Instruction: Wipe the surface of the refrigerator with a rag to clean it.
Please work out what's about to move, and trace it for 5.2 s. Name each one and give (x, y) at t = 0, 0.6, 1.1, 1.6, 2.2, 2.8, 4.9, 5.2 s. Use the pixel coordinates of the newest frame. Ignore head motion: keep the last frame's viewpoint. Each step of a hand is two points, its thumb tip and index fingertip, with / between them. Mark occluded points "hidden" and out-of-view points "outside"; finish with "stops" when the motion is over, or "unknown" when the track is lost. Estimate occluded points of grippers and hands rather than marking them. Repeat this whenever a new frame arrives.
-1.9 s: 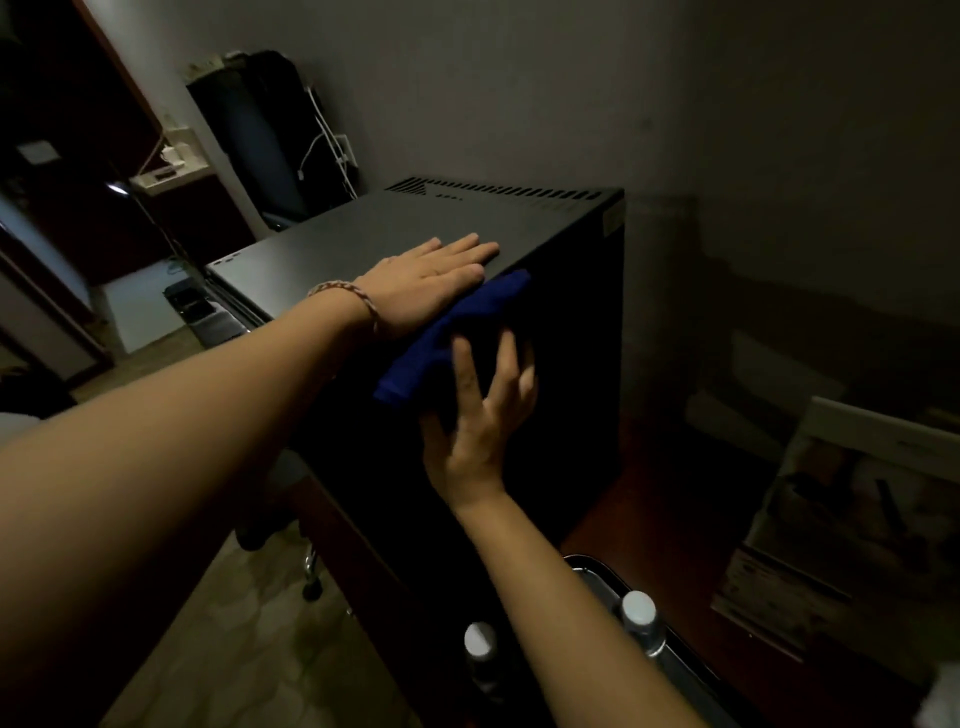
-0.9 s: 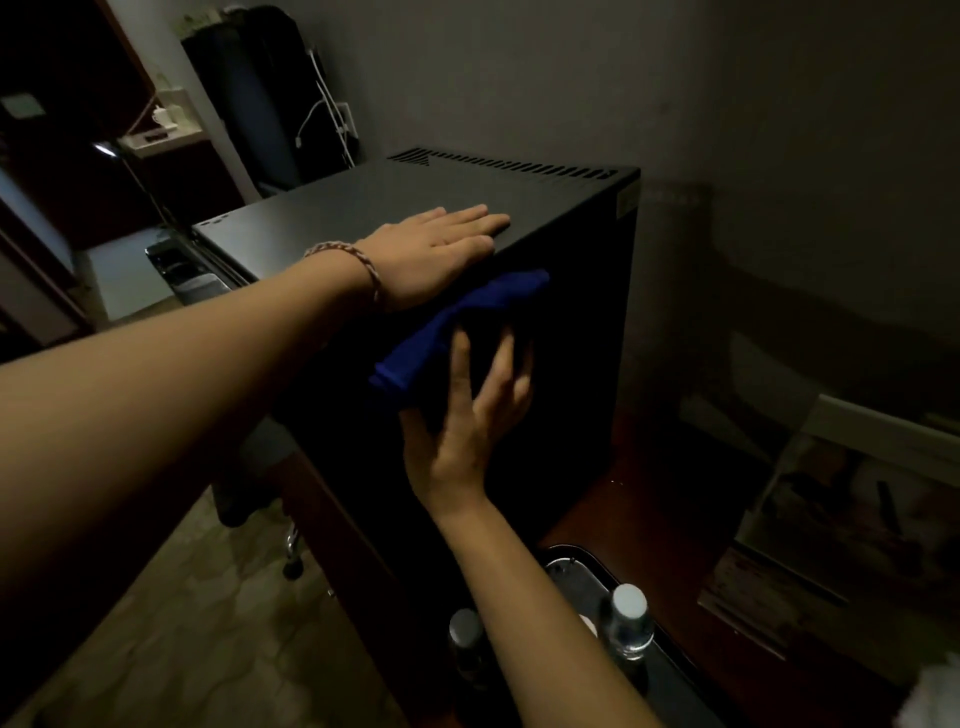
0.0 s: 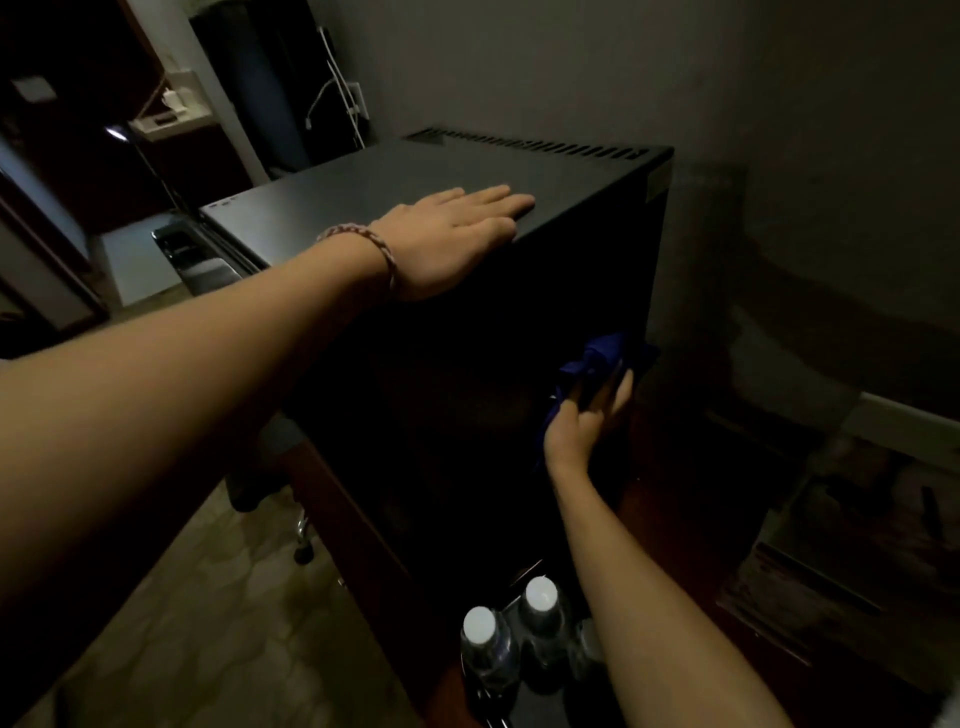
blue rag: (593, 368) (542, 307) (554, 389) (562, 443) (534, 291) (461, 328) (576, 430) (443, 398)
right hand: (572, 383)/(612, 359) (508, 341)/(546, 296) unknown

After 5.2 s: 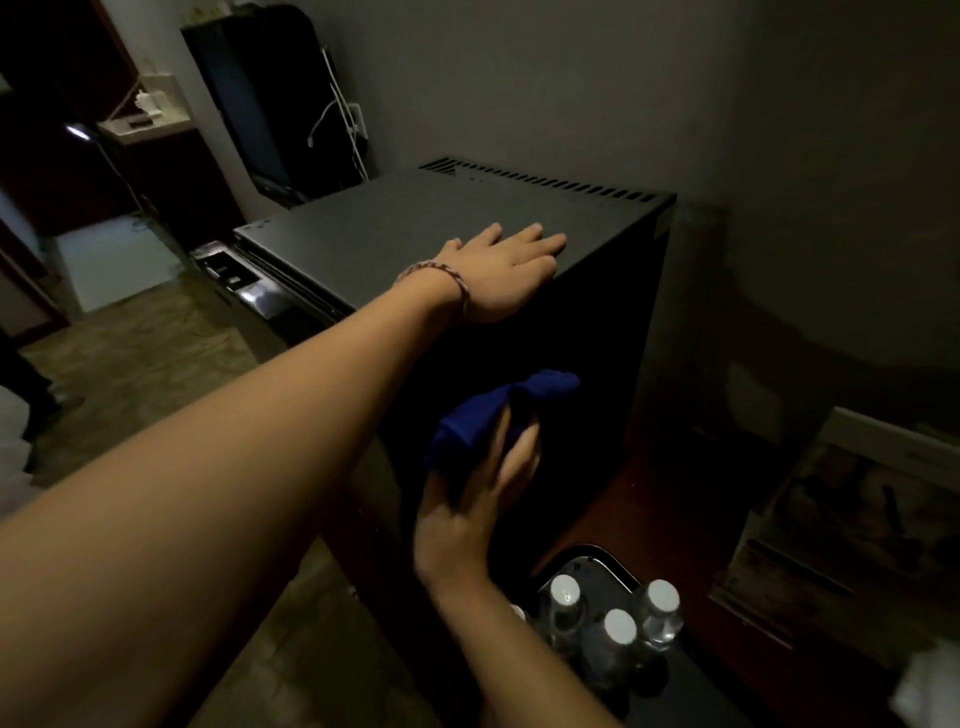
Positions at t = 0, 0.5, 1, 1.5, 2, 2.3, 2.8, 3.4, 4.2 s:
blue rag: (498, 414) (587, 294) (579, 328) (343, 343) (333, 353) (299, 368) (284, 301) (290, 373) (268, 347)
left hand: (548, 256)/(561, 233) (546, 258)/(557, 234) (546, 262)/(559, 236) (374, 290)/(414, 262) (267, 267)/(315, 240) (241, 255)/(288, 233) (212, 269)/(249, 237) (186, 265)/(243, 248) (258, 364)/(241, 308)
right hand: (433, 452)/(492, 401) (544, 337)/(600, 295) (556, 357)/(607, 343) (298, 370)/(381, 315) (292, 399)/(334, 320) (252, 374)/(289, 313) (247, 342)/(252, 278) (284, 398)/(302, 327) (279, 352)/(250, 305)

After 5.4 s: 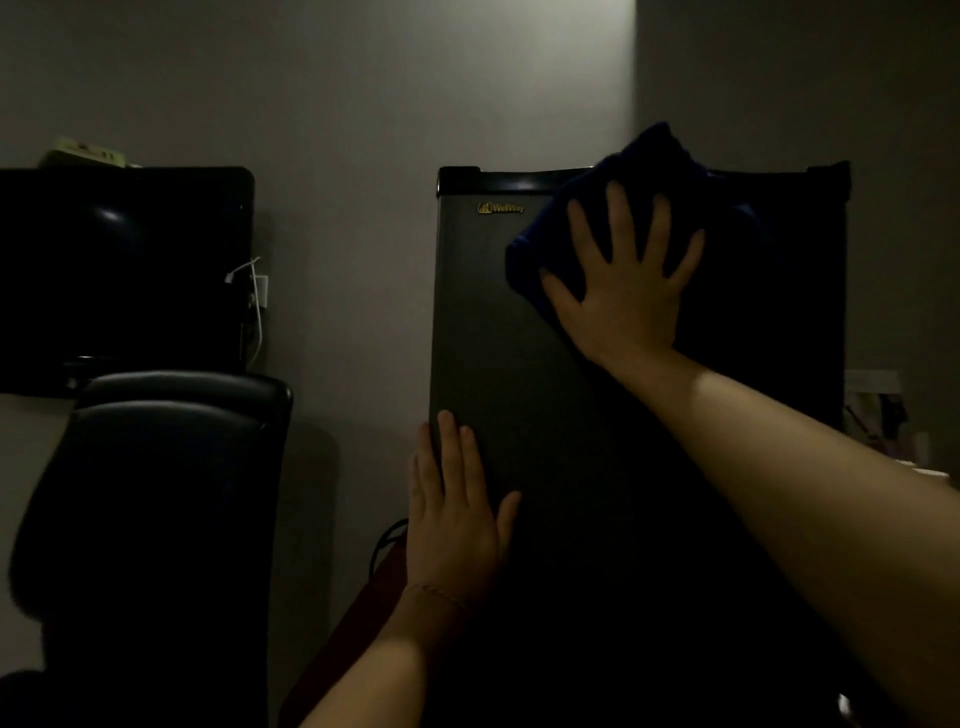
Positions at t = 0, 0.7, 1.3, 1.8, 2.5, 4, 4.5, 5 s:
blue rag: (630, 233) (575, 228) (681, 257) (767, 384) (597, 494) (625, 286) (780, 288) (770, 518)
left hand: (514, 489)/(462, 425) (522, 416)/(473, 353) (520, 420)/(472, 359) (522, 420)/(473, 361) (511, 437)/(474, 373) (519, 415)/(486, 348) (567, 378)/(532, 310) (568, 376)/(530, 313)
right hand: (549, 272)/(583, 200) (491, 280)/(511, 203) (605, 320)/(608, 240) (666, 426)/(685, 347) (538, 576)/(522, 485) (552, 353)/(551, 269) (680, 338)/(699, 263) (697, 589)/(685, 491)

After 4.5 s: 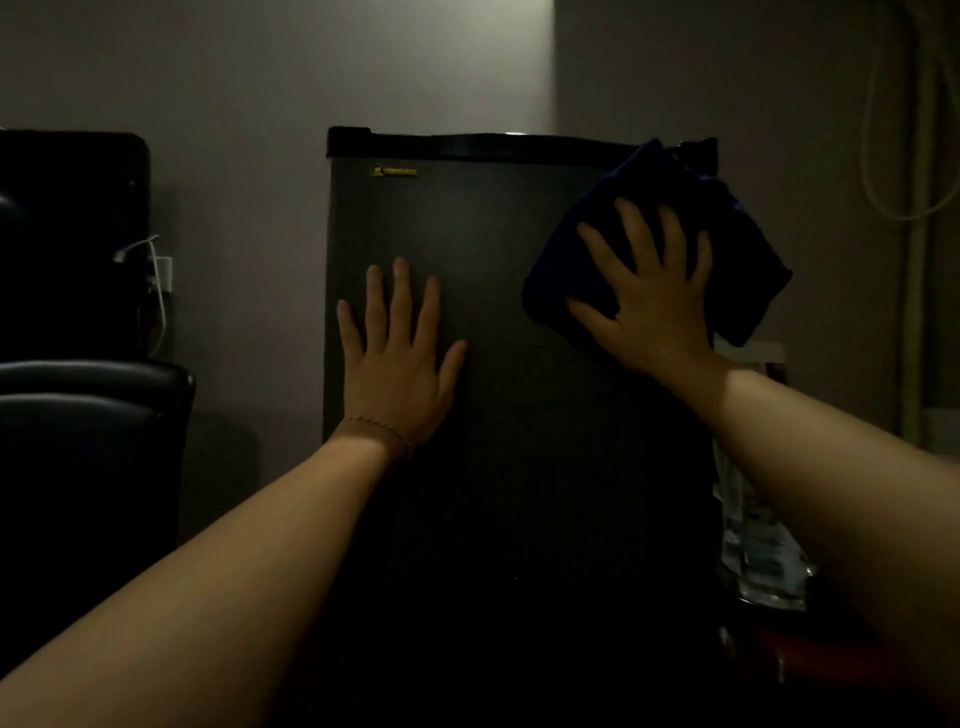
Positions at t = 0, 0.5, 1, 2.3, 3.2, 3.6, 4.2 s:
blue rag: (654, 252) (651, 467) (677, 276) (396, 520) (428, 119) (429, 104) (390, 186)
left hand: (462, 343)/(428, 277) (463, 341)/(426, 279) (461, 343)/(425, 278) (369, 383)/(379, 322) (324, 86)/(329, 110) (378, 99)/(384, 122) (363, 155)/(334, 167)
right hand: (569, 302)/(586, 230) (592, 540)/(575, 447) (593, 313)/(614, 241) (358, 591)/(340, 504) (339, 176)/(350, 119) (337, 115)/(352, 132) (366, 125)/(363, 136)

